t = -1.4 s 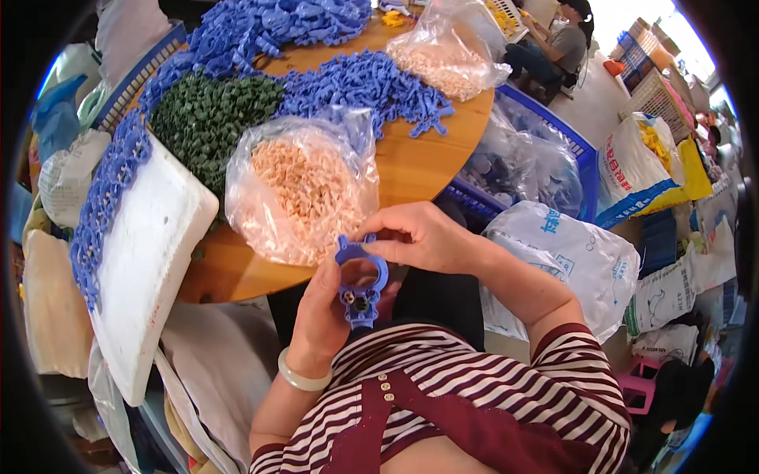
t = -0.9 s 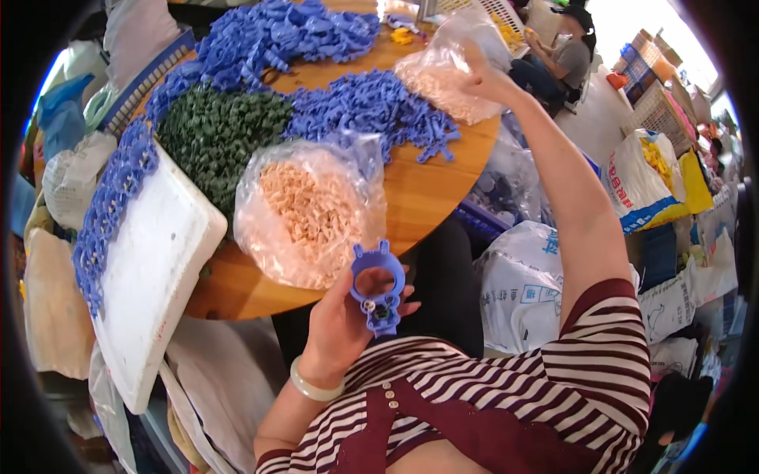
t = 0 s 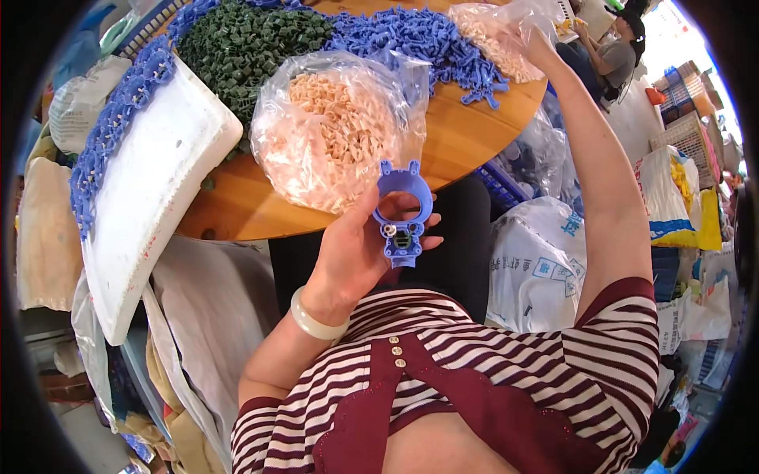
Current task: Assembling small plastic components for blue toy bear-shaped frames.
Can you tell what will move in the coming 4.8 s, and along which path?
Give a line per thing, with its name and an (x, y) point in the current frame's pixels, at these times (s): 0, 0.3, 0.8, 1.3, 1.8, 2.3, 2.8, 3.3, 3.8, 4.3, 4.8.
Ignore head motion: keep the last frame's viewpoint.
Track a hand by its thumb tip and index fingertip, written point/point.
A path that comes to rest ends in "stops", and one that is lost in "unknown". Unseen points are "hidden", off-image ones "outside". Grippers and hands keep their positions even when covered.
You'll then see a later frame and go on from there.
small pale peach plastic piece: hidden hidden hidden (471, 148) (424, 212) (415, 228) (414, 227) (407, 229) (412, 232) (415, 237) (412, 241)
left hand: (368, 182)/(416, 192) (368, 182)/(414, 194) (357, 188)/(404, 199) (370, 180)/(422, 192) (364, 184)/(412, 193) (366, 193)/(402, 186) (373, 207)/(393, 177) (367, 209)/(390, 177) (355, 197)/(400, 189) (364, 200)/(402, 191) (362, 201)/(400, 193)
right hand: (505, 33)/(508, 29) (498, 36)/(495, 28) (507, 23)/(502, 22) (486, 142)/(478, 126) (443, 214)/(439, 206) (430, 230)/(422, 215) (418, 233)/(422, 216) (415, 234)/(418, 219) (420, 242)/(415, 222) (421, 240)/(421, 228) (417, 247)/(415, 231)

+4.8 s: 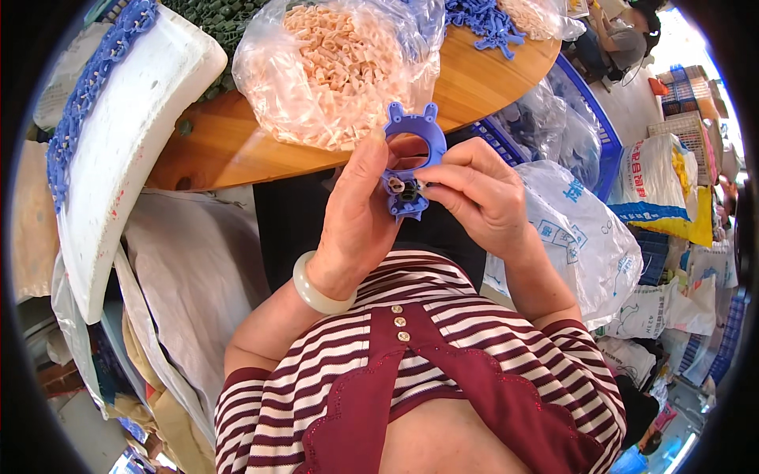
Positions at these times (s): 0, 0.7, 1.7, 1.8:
blue bear-shaped plastic frame: (410, 162) (409, 160) (428, 173) (432, 172)
small pale peach plastic piece: (421, 186) (419, 176) (432, 197) (437, 194)
left hand: (366, 137)/(409, 131) (367, 136)/(408, 127) (387, 135)/(434, 141) (390, 136)/(433, 141)
right hand: (426, 193)/(425, 175) (423, 181)/(423, 169) (447, 151)/(433, 114) (448, 149)/(430, 117)

